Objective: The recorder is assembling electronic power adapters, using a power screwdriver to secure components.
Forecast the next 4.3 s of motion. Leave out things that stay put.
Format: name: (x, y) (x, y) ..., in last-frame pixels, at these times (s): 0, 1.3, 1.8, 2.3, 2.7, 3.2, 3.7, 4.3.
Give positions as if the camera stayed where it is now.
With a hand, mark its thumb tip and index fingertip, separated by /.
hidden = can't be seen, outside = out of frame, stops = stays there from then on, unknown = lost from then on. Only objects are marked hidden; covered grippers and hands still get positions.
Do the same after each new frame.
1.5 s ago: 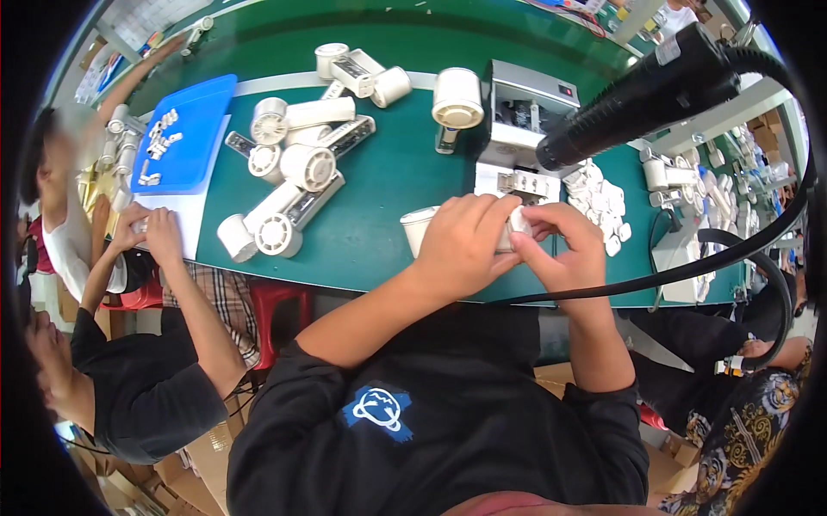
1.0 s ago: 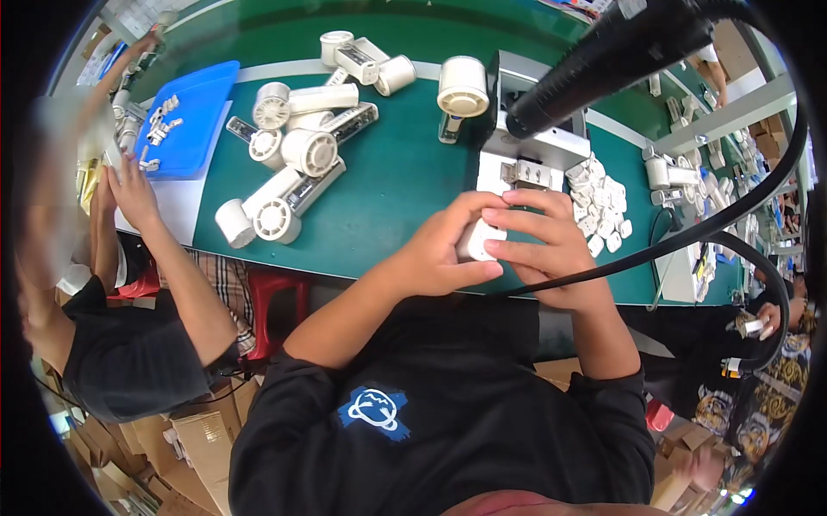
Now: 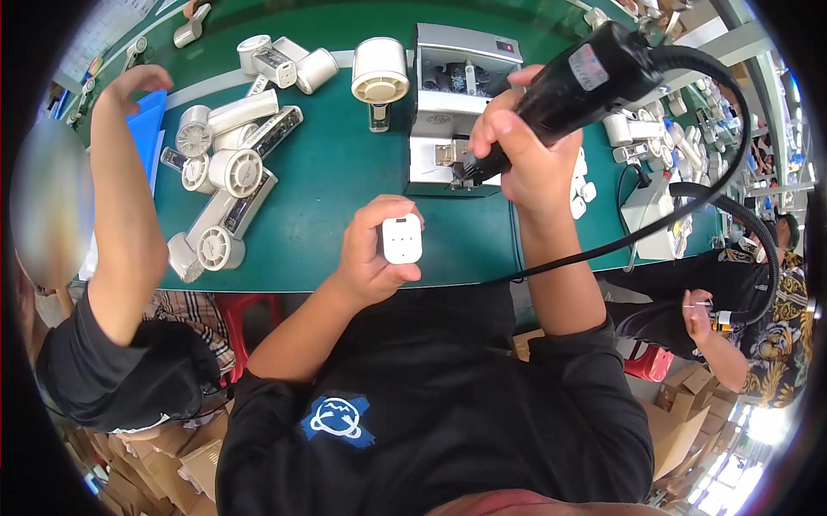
black electric screwdriver: (569, 97) (656, 139) (573, 115) (644, 245) (612, 225) (646, 159) (667, 151) (495, 9)
white handheld fan body: (398, 240) (409, 234) (406, 235) (431, 229) (428, 231) (194, 39) (206, 111) (199, 115)
small white end cap: (402, 239) (415, 235) (409, 237) (444, 229) (438, 227) (221, 16) hidden hidden
left hand: (421, 286)/(406, 203) (440, 280)/(421, 202) (430, 281)/(414, 199) (462, 271)/(444, 200) (463, 268)/(442, 197) (254, 21)/(214, 8) (226, 73)/(210, 67) (360, 186)/(372, 184)
right hand: (498, 115)/(516, 77) (607, 152)/(600, 63) (502, 144)/(520, 95) (635, 309)/(642, 118) (595, 307)/(608, 125) (643, 192)/(623, 82) (612, 188)/(625, 104) (550, 170)/(554, 135)

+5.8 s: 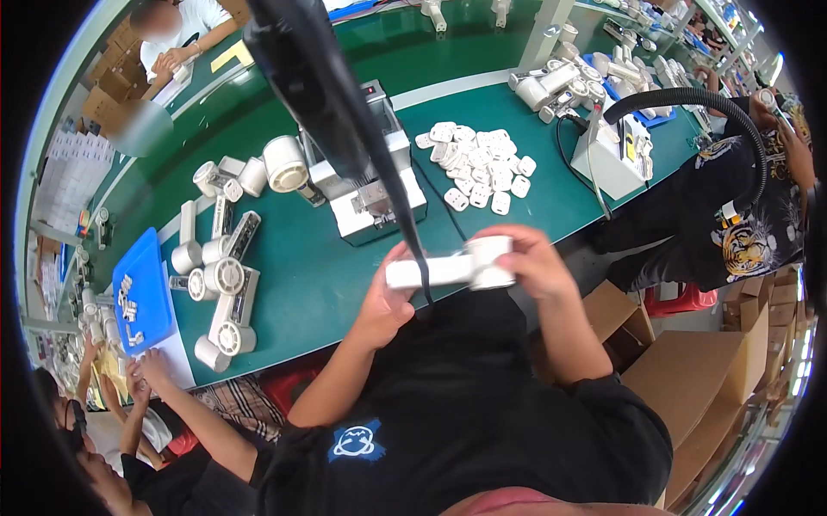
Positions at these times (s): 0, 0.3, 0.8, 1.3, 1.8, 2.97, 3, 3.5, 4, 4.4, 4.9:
black electric screwdriver: (308, 84) (308, 84) (308, 84) (308, 84) (308, 84) (473, 197) (457, 207) (428, 217) (448, 183) (407, 126) (436, 222)
white handheld fan body: (455, 267) (311, 319) (353, 283) (359, 295) (350, 303) (368, 281) (369, 282) (375, 282) (374, 282) (351, 289) (377, 280)
small white end cap: hidden (459, 202) (405, 246) (374, 285) (382, 293) (393, 274) (393, 274) (399, 275) (396, 276) (367, 284) (394, 274)
left hand: (398, 290)/(389, 248) (337, 317)/(309, 271) (405, 291)/(369, 246) (416, 313)/(397, 259) (401, 323)/(394, 267) (424, 299)/(391, 247) (423, 299)/(393, 248) (429, 301)/(398, 247) (421, 308)/(386, 252) (391, 319)/(360, 257) (423, 306)/(390, 248)
right hand: (498, 260)/(481, 233) (469, 212)/(457, 188) (417, 234)/(409, 221) (401, 286)/(373, 291) (372, 268)/(346, 217) (442, 246)/(389, 118) (433, 269)/(381, 132) (393, 284)/(361, 139) (443, 241)/(395, 128) (356, 167)/(360, 131) (435, 304)/(388, 163)

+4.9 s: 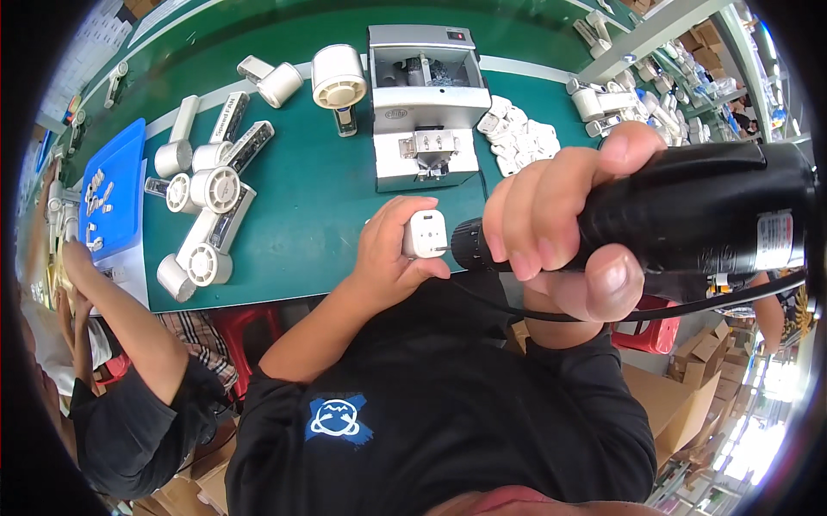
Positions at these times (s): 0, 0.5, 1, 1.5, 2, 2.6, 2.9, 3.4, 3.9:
black electric screwdriver: (640, 217) (649, 215) (606, 240) (593, 148) (538, 141) (508, 130) (527, 101) (427, 24) (427, 24)
white handheld fan body: (415, 236) (426, 237) (420, 233) (111, 150) (147, 207) (147, 228) stops
small white end cap: (428, 233) (440, 234) (440, 232) (124, 107) (151, 168) hidden hidden hidden hidden
left hand: (452, 277)/(428, 205) (463, 277)/(441, 210) (454, 268)/(438, 202) (144, 114)/(120, 124) (164, 180)/(140, 183) outside (425, 351)/(477, 346) (464, 386)/(493, 418) (365, 226)/(366, 226)
right hand: (614, 298)/(615, 135) (603, 263)/(594, 138) (653, 309)/(642, 132) (592, 161)/(561, 61) (522, 166)/(499, 62) (480, 172)/(471, 63) (447, 196)/(461, 108) (480, 170)/(485, 123) (530, 39)/(542, 26)

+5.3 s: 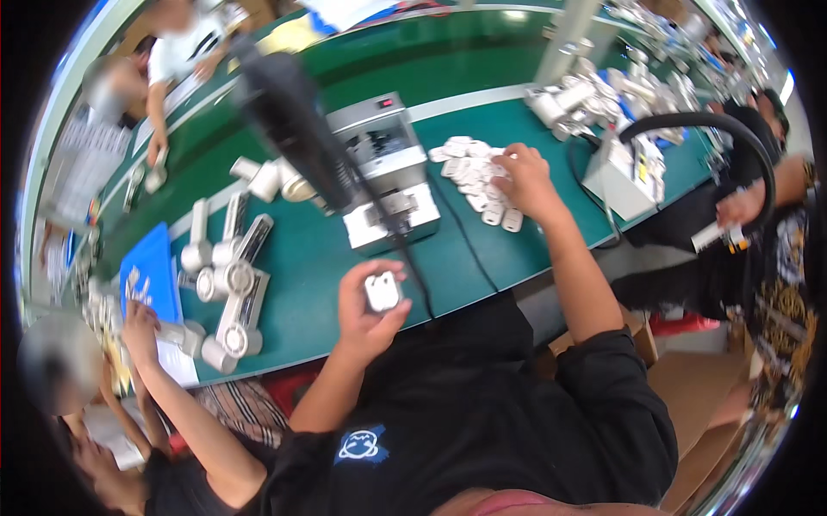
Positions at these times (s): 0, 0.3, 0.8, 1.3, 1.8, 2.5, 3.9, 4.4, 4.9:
black electric screwdriver: (295, 129) (295, 129) (295, 129) (437, 122) (471, 195) (461, 146) (338, 270) (356, 277) (289, 123)
white handheld fan body: (381, 293) (408, 273) (404, 285) (392, 287) (408, 282) (385, 294) (393, 286) (383, 287) (183, 161)
small white end cap: (499, 169) (449, 205) (388, 285) (375, 286) (399, 279) (385, 293) (404, 280) (398, 279) (190, 145)
left hand: (409, 313)/(373, 269) (415, 297)/(396, 245) (407, 310)/(394, 254) (393, 311)/(371, 259) (425, 300)/(394, 255) (415, 318)/(383, 265) (429, 308)/(394, 257) (422, 305)/(388, 249) (205, 142)/(186, 151)
right hand: (498, 181)/(497, 162) (460, 210)/(448, 196) (413, 232)/(398, 185) (373, 154)/(374, 123) (482, 232)/(410, 119) (408, 185)/(393, 117) (453, 307)/(408, 180) (568, 273)/(472, 74) (486, 163)/(495, 118)

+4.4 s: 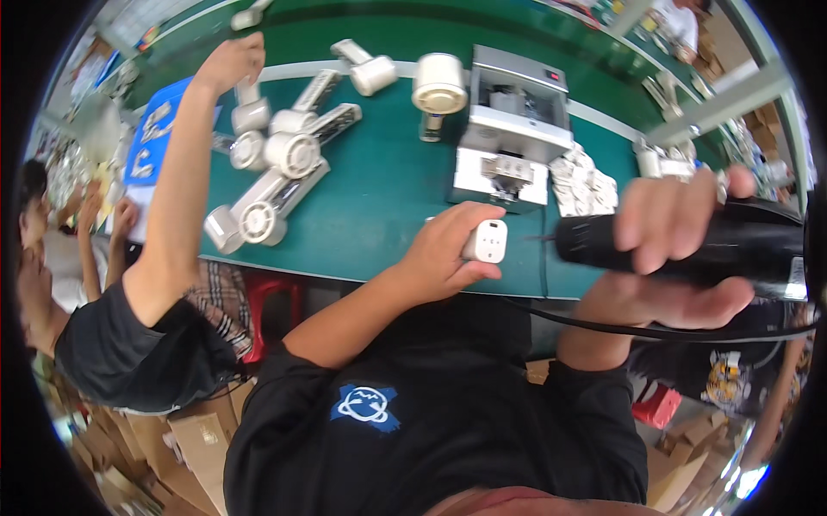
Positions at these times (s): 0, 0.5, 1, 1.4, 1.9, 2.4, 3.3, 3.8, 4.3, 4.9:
black electric screwdriver: (685, 245) (469, 27) stops
white handheld fan body: (476, 241) (302, 9) (255, 14) outside outside hidden hidden hidden hidden hidden
small white end cap: (490, 241) outside hidden hidden hidden hidden hidden hidden hidden hidden
left hand: (501, 277)/(493, 208) (338, 3)/(305, 4) (285, 11)/(281, 11) (425, 204)/(429, 199) (454, 230)/(458, 227) (457, 237)/(461, 232) (454, 234)/(459, 227) (461, 237)/(458, 237) (463, 249)/(451, 259) (451, 234)/(458, 230)
right hand: (732, 312)/(732, 148) (627, 187)/(647, 156) (538, 270)/(545, 259) (519, 260)/(525, 257) (569, 185)/(570, 172) (576, 208)/(586, 195) (550, 218)/(573, 191) (590, 214)/(608, 204) (613, 233)/(607, 238) (599, 252)/(611, 245)

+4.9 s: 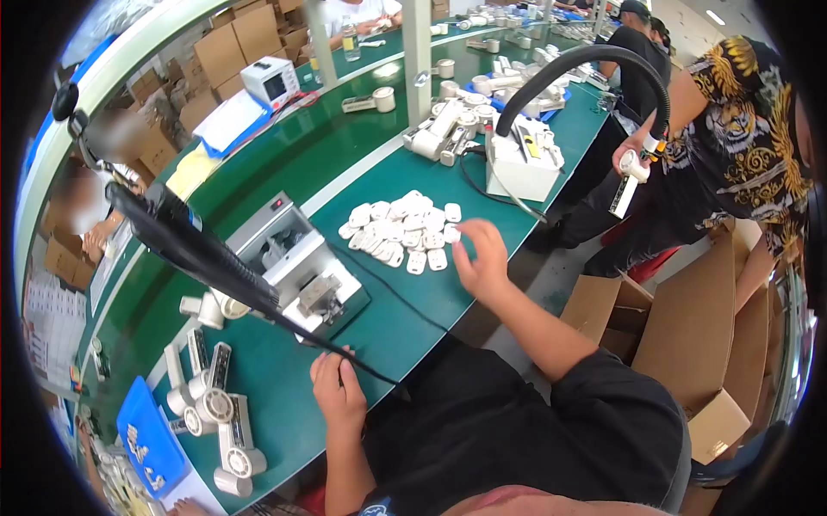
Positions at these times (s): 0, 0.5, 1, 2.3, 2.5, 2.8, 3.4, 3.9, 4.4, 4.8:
black electric screwdriver: (194, 245) (194, 245) (194, 245) (194, 245) (194, 245) (194, 245) (194, 245) (255, 215) (302, 191) (341, 184)
white handheld fan body: (371, 101) (371, 101) (371, 101) (375, 121) (453, 212) (405, 356) (343, 365) (326, 384) (313, 384) (319, 377)
small white end cap: hidden hidden hidden hidden hidden hidden (372, 312) (330, 359) (324, 362) (331, 357)
left hand: (345, 364)/(349, 355) (360, 365)/(355, 354) (372, 368)/(365, 354) (369, 361)/(368, 351) (372, 363)/(362, 341) (398, 387)/(364, 330) (376, 361)/(334, 326) (349, 369)/(323, 335) (347, 370)/(307, 339) (360, 360)/(318, 334)
right hand: (460, 246)/(461, 231) (480, 291)/(488, 259) (472, 317)/(475, 291) (382, 123)/(386, 104) (488, 200)/(481, 179) (440, 314)/(428, 303) (369, 295)/(361, 299) (219, 249)/(215, 176) (262, 240)/(254, 223) (308, 203)/(257, 214)

